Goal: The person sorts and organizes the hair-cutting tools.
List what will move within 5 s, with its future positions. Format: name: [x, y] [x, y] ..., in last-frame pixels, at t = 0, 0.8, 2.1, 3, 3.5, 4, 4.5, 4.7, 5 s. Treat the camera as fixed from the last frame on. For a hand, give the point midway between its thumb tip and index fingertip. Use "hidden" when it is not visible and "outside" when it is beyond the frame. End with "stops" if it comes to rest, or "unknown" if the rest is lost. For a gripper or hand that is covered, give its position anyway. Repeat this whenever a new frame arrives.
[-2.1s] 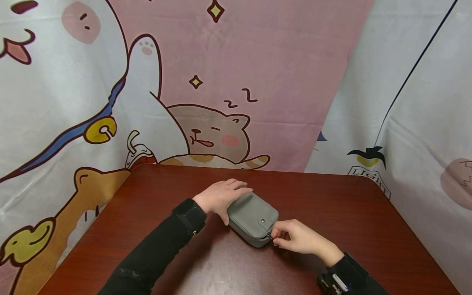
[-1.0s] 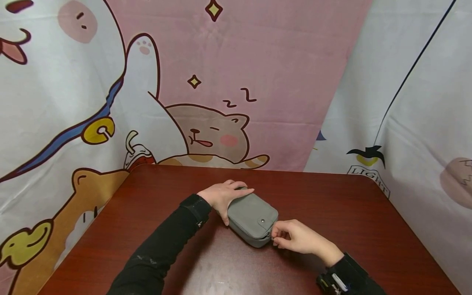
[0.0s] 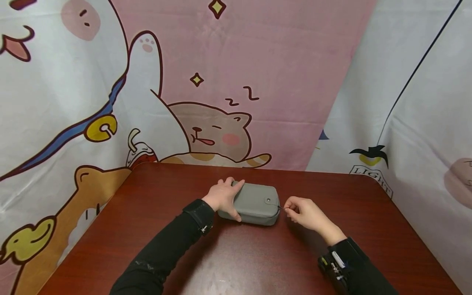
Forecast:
right hand: [289, 212] [284, 194] [288, 201] [284, 207] [281, 208] [274, 211] [265, 214] [263, 214] [259, 215]

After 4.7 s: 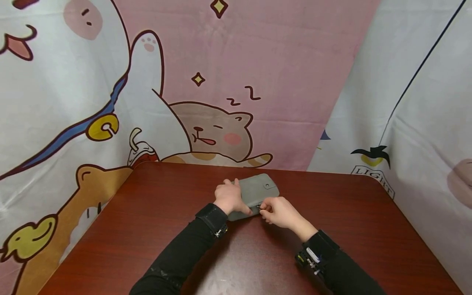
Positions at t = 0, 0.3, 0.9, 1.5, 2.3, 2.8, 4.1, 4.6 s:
left hand: [246, 196] [246, 196] [245, 196] [245, 196] [252, 201] [252, 202] [247, 201] [237, 200]
right hand: [264, 214] [260, 215] [260, 215] [265, 205] [262, 200] stops

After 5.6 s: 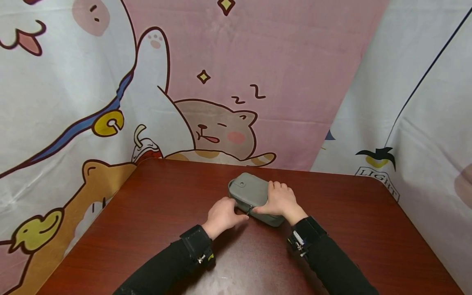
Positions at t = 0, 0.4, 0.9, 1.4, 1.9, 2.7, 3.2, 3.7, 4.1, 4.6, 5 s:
left hand: [245, 218] [249, 217] [249, 218] [247, 213] [247, 211] [245, 210] [241, 209] [234, 204] [226, 201] stops

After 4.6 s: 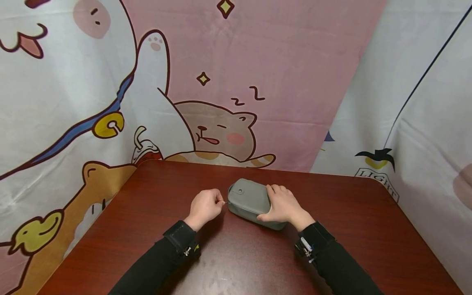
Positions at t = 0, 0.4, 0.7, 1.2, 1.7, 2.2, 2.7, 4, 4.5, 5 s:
left hand: [225, 204] [224, 204] [223, 202] [222, 200] [222, 196] [223, 195] [225, 191] [233, 188] [237, 188] [241, 188]

